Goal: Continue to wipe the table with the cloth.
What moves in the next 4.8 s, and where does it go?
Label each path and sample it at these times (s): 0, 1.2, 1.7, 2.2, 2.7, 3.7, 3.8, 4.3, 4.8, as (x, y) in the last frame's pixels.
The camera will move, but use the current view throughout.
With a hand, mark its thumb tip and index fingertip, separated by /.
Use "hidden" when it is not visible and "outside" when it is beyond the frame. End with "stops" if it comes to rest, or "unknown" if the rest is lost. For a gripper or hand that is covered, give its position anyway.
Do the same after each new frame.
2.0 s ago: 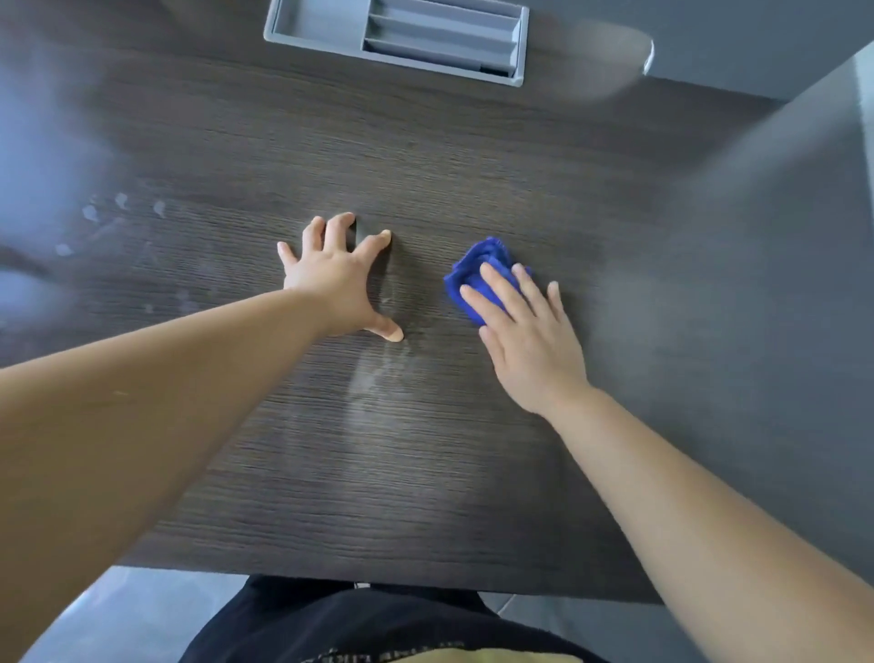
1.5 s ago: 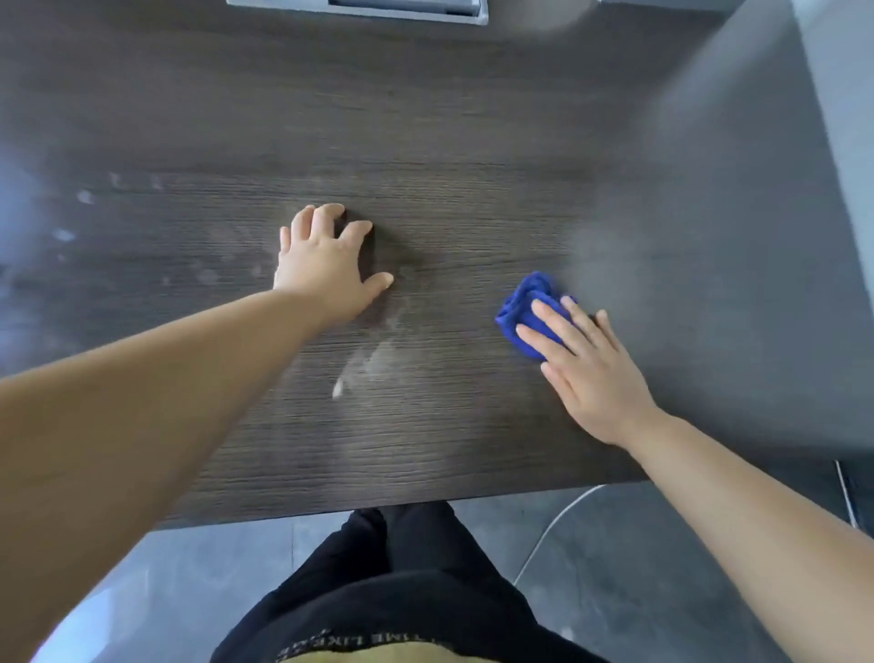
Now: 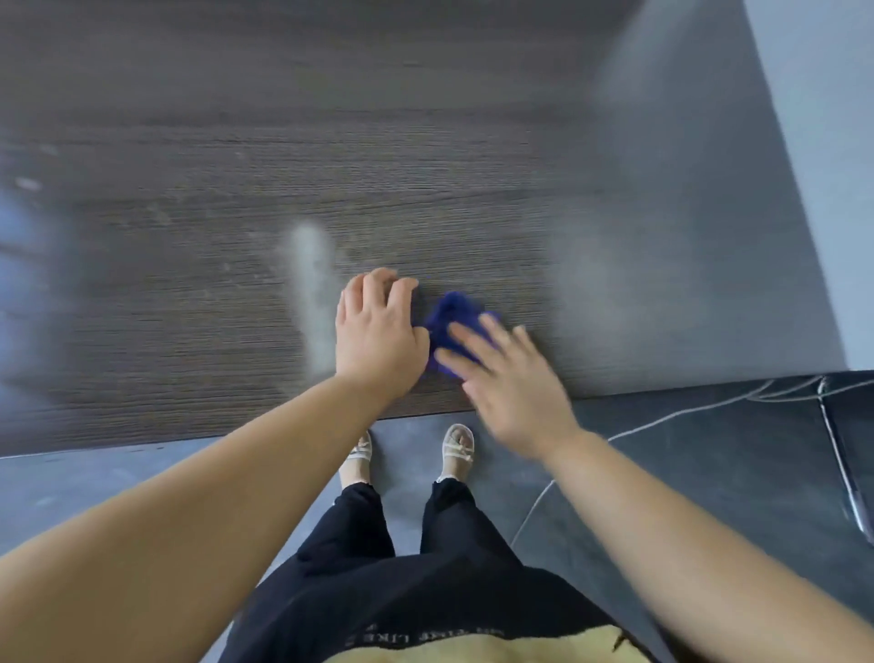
blue cloth: (462, 335) (681, 210) (682, 235) (690, 252) (651, 201) (617, 82) (604, 97) (587, 51) (545, 21)
left hand: (416, 325)/(411, 283) (519, 315)/(484, 251) (518, 317)/(482, 255) (520, 314)/(487, 248) (507, 279)/(482, 236) (467, 180)/(433, 96) stops
right hand: (467, 379)/(444, 347) (658, 233)/(666, 201) (665, 269)/(667, 233) (674, 285)/(675, 249) (632, 232)/(634, 193) (599, 108)/(603, 79) (562, 104)/(578, 75) (548, 57)/(565, 24) (507, 23)/outside

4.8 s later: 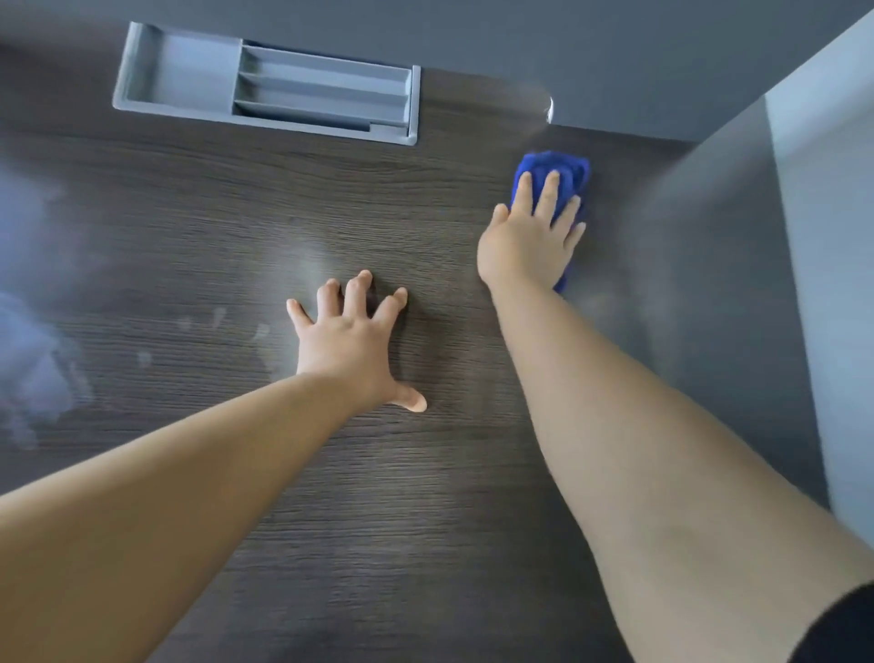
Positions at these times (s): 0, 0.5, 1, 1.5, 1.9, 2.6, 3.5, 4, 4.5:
blue cloth: (549, 208) (465, 197) (359, 251) (250, 285) (307, 306) (239, 525) (13, 421) outside outside
left hand: (430, 404)/(403, 283) (430, 399)/(404, 280) (320, 335)/(315, 299) (215, 459)/(113, 359) (209, 463)/(102, 377) (61, 574)/outside outside outside outside
right hand: (503, 205)/(526, 170) (431, 214)/(437, 166) (338, 296)/(326, 252) (227, 342)/(217, 303) (279, 353)/(270, 300) (265, 592)/(240, 546) outside outside outside

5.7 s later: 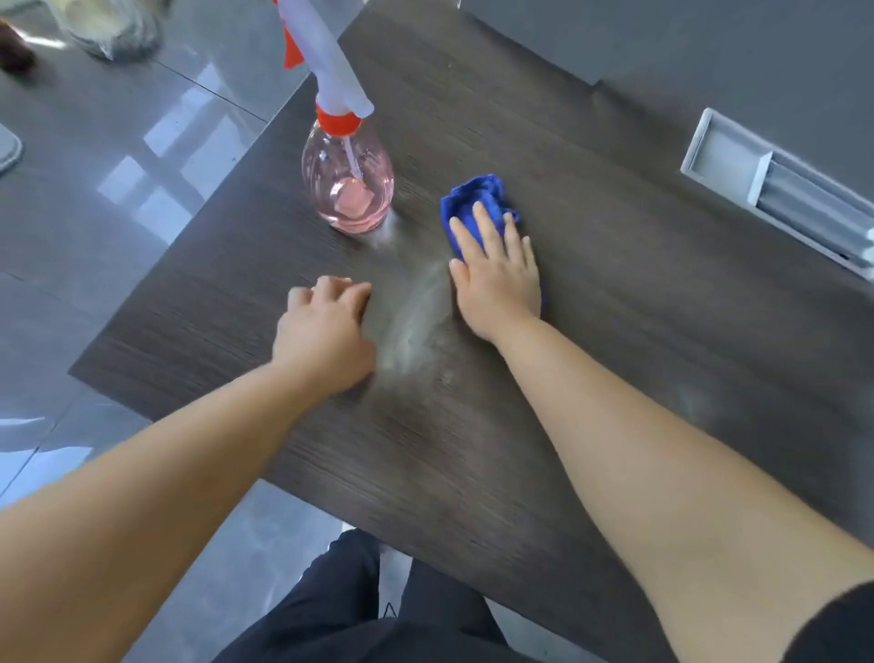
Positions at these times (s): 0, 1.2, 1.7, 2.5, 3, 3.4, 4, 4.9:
blue cloth: (483, 224) (423, 463) (433, 534) (488, 531) (477, 513) (594, 577) (658, 616) outside
left hand: (364, 335)/(365, 276) (304, 472)/(325, 417) (300, 485)/(328, 443) (375, 518)/(391, 466) (413, 532)/(429, 482) (502, 576)/(514, 527) (592, 609)/(605, 565) outside/(716, 641)
right hand: (454, 258)/(458, 214) (387, 495)/(395, 442) (456, 587)/(407, 529) (466, 569)/(480, 521) (459, 560)/(476, 509) (543, 603)/(593, 567) (600, 638)/(660, 603) outside

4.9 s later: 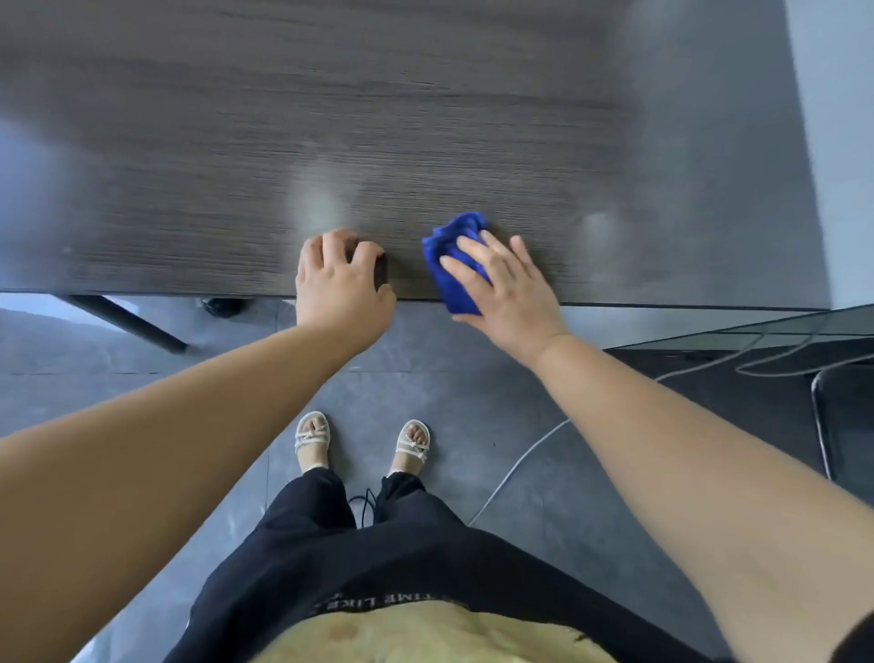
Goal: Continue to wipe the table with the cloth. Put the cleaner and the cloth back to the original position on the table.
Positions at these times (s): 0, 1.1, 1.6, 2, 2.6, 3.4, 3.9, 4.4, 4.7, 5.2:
blue cloth: (460, 262) (613, 267) (406, 257) (225, 251) outside (57, 161) outside (19, 39) (55, 67) (227, 55)
left hand: (383, 282)/(375, 248) (419, 280)/(412, 235) (181, 250)/(166, 225) outside outside outside outside outside outside outside
right hand: (458, 314)/(453, 252) (597, 312)/(607, 254) (405, 310)/(391, 246) (239, 310)/(204, 242) outside (22, 145)/(25, 118) outside outside/(3, 18) (33, 90)/(58, 73) (202, 26)/(221, 19)

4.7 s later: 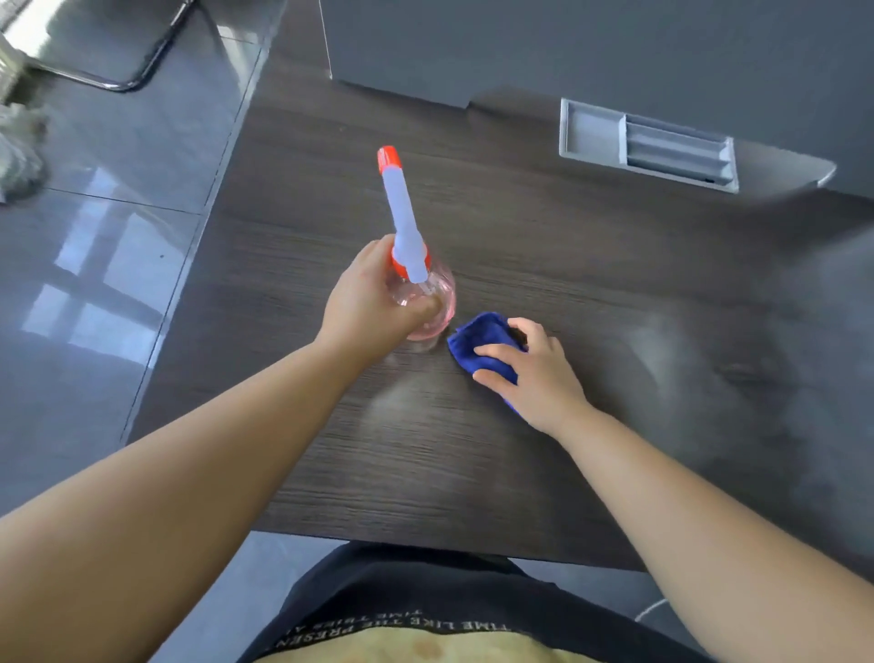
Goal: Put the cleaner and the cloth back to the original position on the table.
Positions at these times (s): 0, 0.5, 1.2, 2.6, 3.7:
blue cloth: (488, 351) (651, 375) outside outside outside
pink spray bottle with white and red trigger: (414, 265) (594, 301) outside outside outside
left hand: (440, 297)/(429, 257) (594, 335)/(589, 291) outside outside/(873, 176) outside
right hand: (476, 374)/(476, 347) (641, 356)/(640, 341) outside outside outside

